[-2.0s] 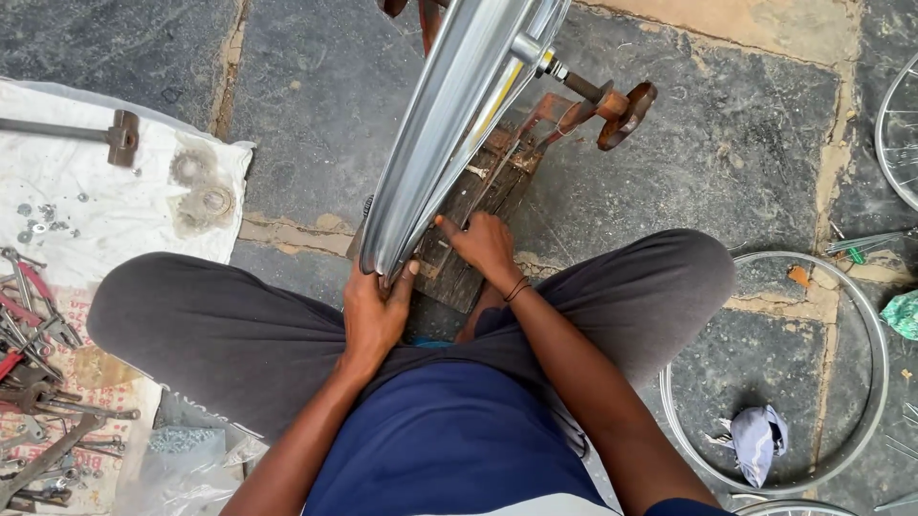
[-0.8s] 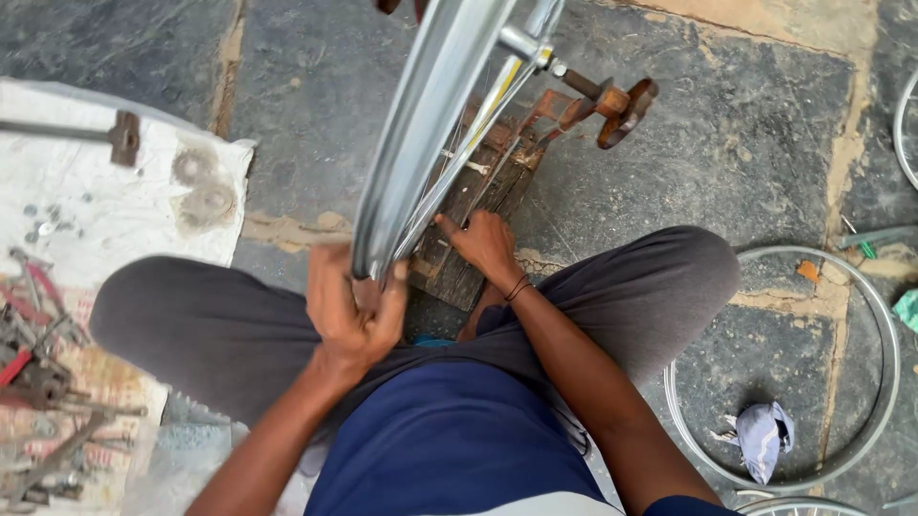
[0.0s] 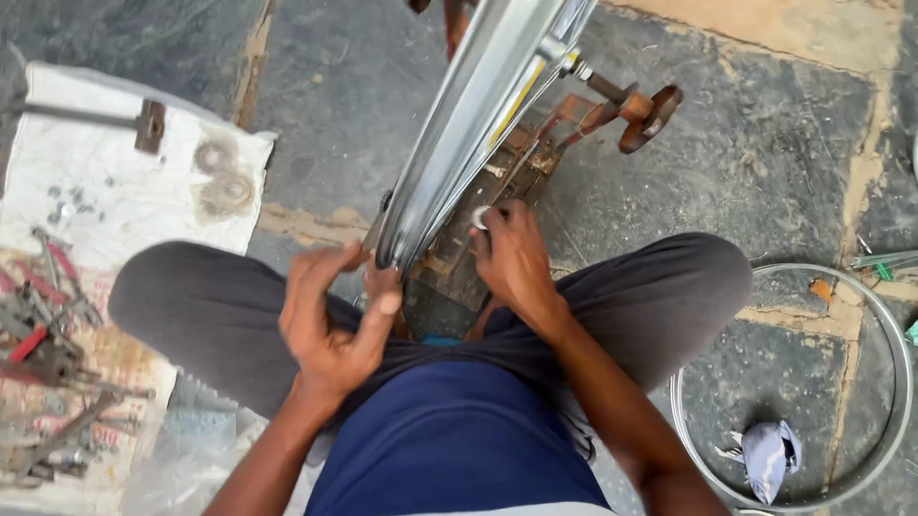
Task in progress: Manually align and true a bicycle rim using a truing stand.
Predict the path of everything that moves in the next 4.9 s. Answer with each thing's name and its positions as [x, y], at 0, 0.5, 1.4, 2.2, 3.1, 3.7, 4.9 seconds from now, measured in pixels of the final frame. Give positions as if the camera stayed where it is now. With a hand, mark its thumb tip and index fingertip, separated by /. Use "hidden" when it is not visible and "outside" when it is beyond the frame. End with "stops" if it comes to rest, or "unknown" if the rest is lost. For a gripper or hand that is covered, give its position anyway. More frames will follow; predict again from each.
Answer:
silver spoked bicycle wheel with yellow hub label: [476, 107] [527, 30] outside [564, 6] [558, 5] [593, 13] [567, 28]
small round metal spoke wrench: [482, 218] [472, 191] [476, 189] [481, 192] hidden hidden hidden
left hand: [392, 283]/[354, 244] [449, 244]/[395, 169] [456, 242]/[412, 181] [451, 263]/[394, 179] [469, 251]/[431, 154] [484, 257]/[458, 160] [478, 265]/[446, 148]
right hand: [475, 231]/[486, 218] [453, 227]/[413, 146] [461, 207]/[363, 170] [459, 202]/[461, 163] [426, 228]/[478, 176] [446, 222]/[492, 158] [458, 217]/[482, 177]

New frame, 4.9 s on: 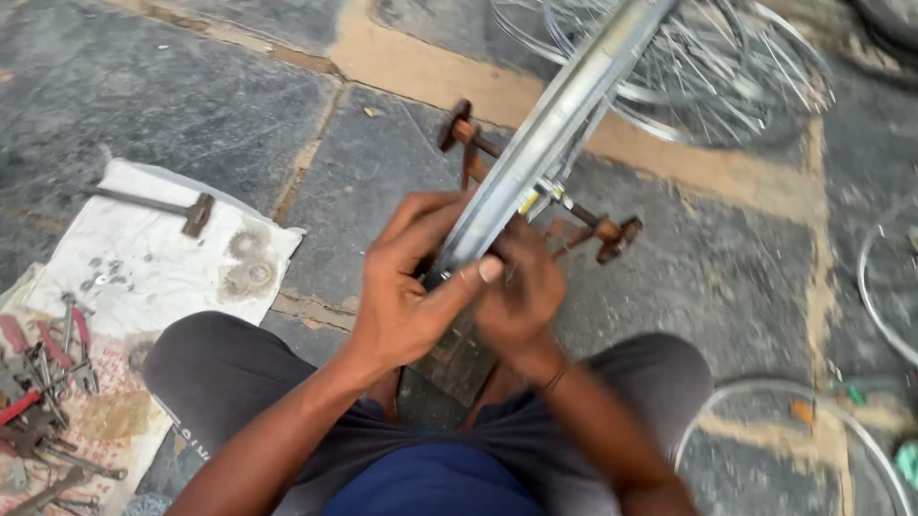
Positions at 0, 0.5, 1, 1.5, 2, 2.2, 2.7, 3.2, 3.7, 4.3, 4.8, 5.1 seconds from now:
silver spoked bicycle wheel with yellow hub label: [551, 136] [555, 133] [509, 178] [487, 210] [477, 221] [477, 222] [477, 224] [493, 196] [474, 225] [490, 206] [522, 153] [558, 143]
small round metal spoke wrench: hidden [510, 234] [546, 214] hidden hidden hidden hidden hidden hidden [452, 319] [475, 258] [480, 258]
left hand: [495, 266]/[480, 197] [497, 262]/[460, 192] [431, 275]/[429, 202] [376, 309]/[381, 309] [426, 346]/[414, 332] [428, 343]/[416, 335] [426, 342]/[417, 337] [500, 262]/[455, 200] [425, 343]/[413, 332] [426, 340]/[393, 287] [459, 296]/[427, 247] [480, 290]/[458, 238]
right hand: [476, 258]/[496, 229] [463, 223]/[506, 203] [539, 228]/[540, 218] [447, 315]/[483, 338] [447, 312]/[478, 335] [447, 313]/[477, 340] [448, 315]/[477, 341] [458, 317]/[481, 321] [448, 317]/[477, 339] [457, 330]/[464, 310] [458, 283]/[439, 240] [446, 287]/[478, 262]

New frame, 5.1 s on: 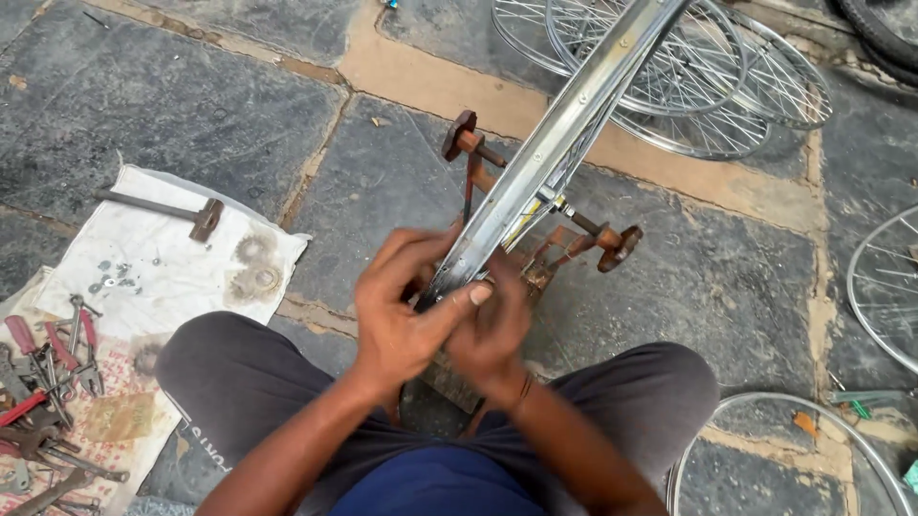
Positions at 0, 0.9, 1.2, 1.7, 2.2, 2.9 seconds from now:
silver spoked bicycle wheel with yellow hub label: [554, 143] [534, 146] [536, 153] [536, 156] [517, 187] [478, 249]
small round metal spoke wrench: [477, 257] [491, 254] [496, 254] [521, 250] [538, 248] [457, 338]
left hand: [478, 289]/[456, 237] [479, 286]/[457, 226] [484, 280]/[458, 240] [479, 272]/[460, 216] [392, 278]/[414, 269] [414, 377]/[406, 351]
right hand: [444, 286]/[475, 261] [491, 266]/[498, 223] [472, 265]/[464, 217] [465, 279]/[486, 247] [534, 259]/[531, 255] [458, 348]/[459, 335]

